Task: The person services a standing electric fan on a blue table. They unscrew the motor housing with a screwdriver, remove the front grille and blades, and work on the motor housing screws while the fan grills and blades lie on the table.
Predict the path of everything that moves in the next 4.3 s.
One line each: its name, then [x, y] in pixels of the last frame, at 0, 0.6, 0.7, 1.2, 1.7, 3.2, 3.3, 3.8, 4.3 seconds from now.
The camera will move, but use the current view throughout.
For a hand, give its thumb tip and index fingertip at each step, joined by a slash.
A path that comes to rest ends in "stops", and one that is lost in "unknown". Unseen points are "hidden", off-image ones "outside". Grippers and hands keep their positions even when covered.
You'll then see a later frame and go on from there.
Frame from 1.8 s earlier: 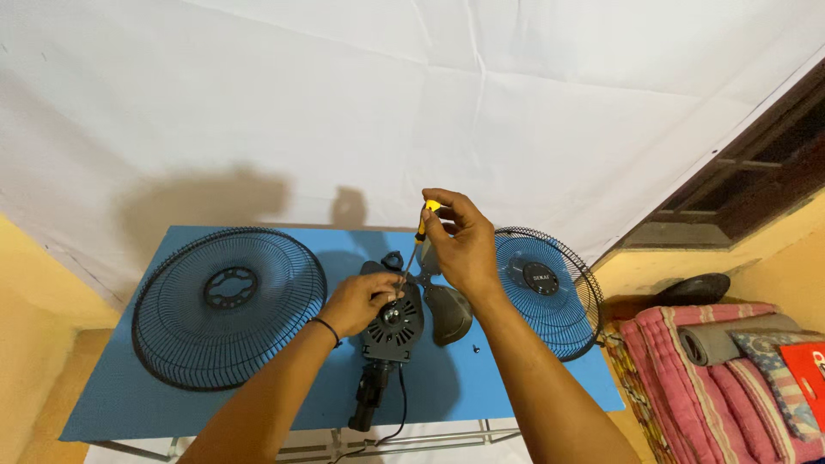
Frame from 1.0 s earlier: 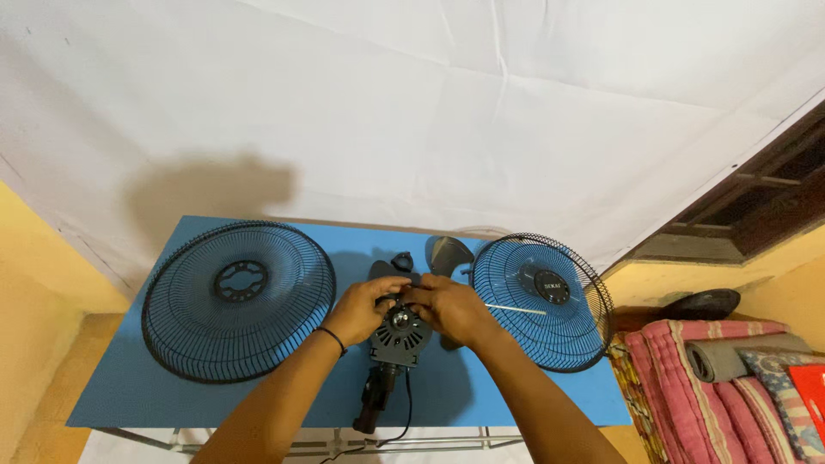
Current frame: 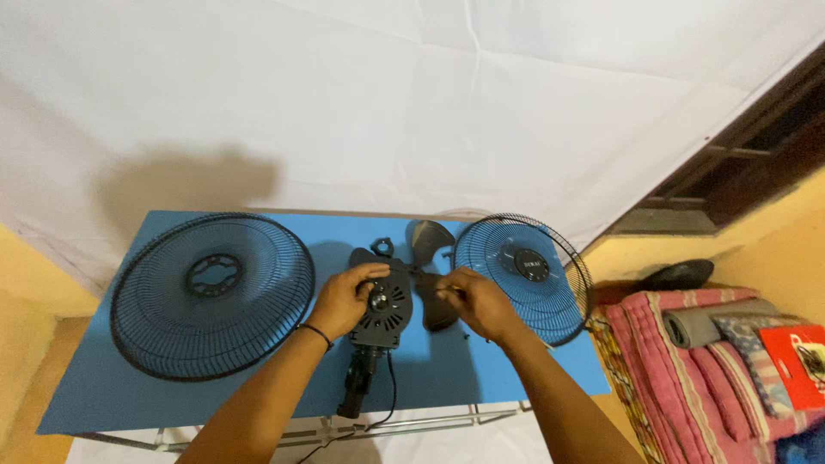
yellow and black screwdriver: [462, 291] hidden hidden hidden [511, 344] [405, 273] [402, 271] [391, 269] [388, 269]
left hand: [369, 287]/[385, 266] [379, 288]/[393, 271] [380, 289]/[393, 272] [380, 289]/[393, 271] [374, 291]/[390, 269] [400, 336]/[360, 278] stops
right hand: [441, 295]/[441, 290] [504, 355]/[506, 347] [501, 352]/[502, 343] [497, 346]/[502, 338] [508, 351]/[508, 331] [415, 246]/[411, 240] [410, 244]/[408, 240] [393, 242]/[395, 237] [387, 245]/[391, 235]

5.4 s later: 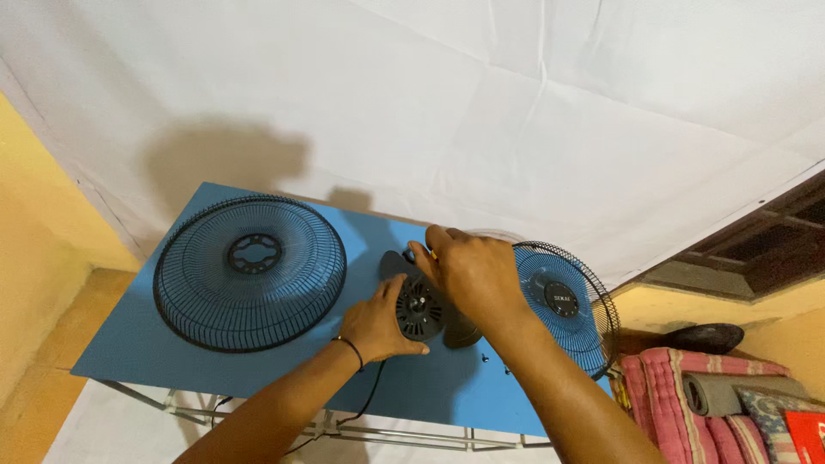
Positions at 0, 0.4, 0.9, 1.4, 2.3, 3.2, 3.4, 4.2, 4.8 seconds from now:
yellow and black screwdriver: [424, 262] [435, 244] [436, 240] [431, 247] [435, 257] [446, 254] [448, 251] [442, 263] [449, 256]
right hand: [413, 247]/[440, 252] [418, 236]/[442, 238] [418, 235]/[439, 235] [419, 233]/[436, 224] [430, 251]/[405, 215] [437, 236]/[435, 208] [437, 260]/[415, 213] [437, 244]/[420, 203] [435, 268]/[418, 208]

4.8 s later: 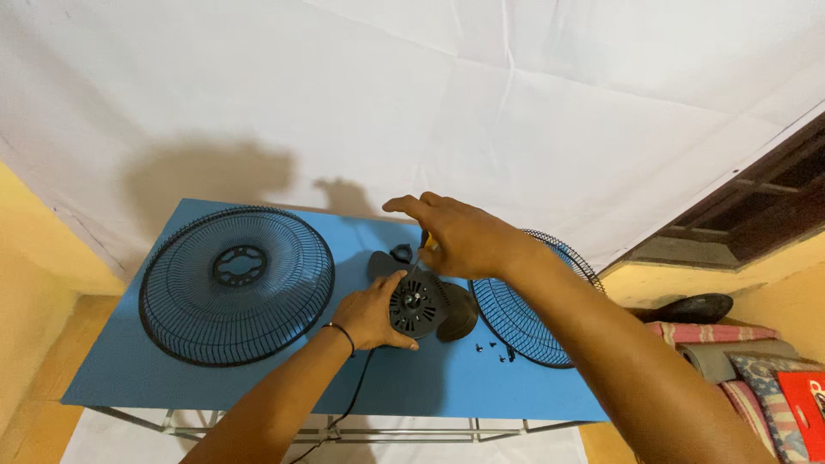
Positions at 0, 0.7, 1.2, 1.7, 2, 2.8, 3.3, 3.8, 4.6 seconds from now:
yellow and black screwdriver: [427, 249] [426, 255] [427, 260] hidden hidden [457, 253] [436, 296] stops
left hand: [412, 354]/[398, 272] [414, 354]/[398, 272] [415, 353]/[400, 270] [414, 355]/[399, 272] [416, 349]/[399, 273] [392, 296]/[397, 283] [399, 300]/[405, 287] stops
right hand: [413, 261]/[392, 204] [422, 239]/[408, 204] [432, 259]/[434, 242] [434, 254]/[422, 236] [426, 261]/[447, 242] [469, 253]/[463, 232] [428, 313]/[430, 304] stops

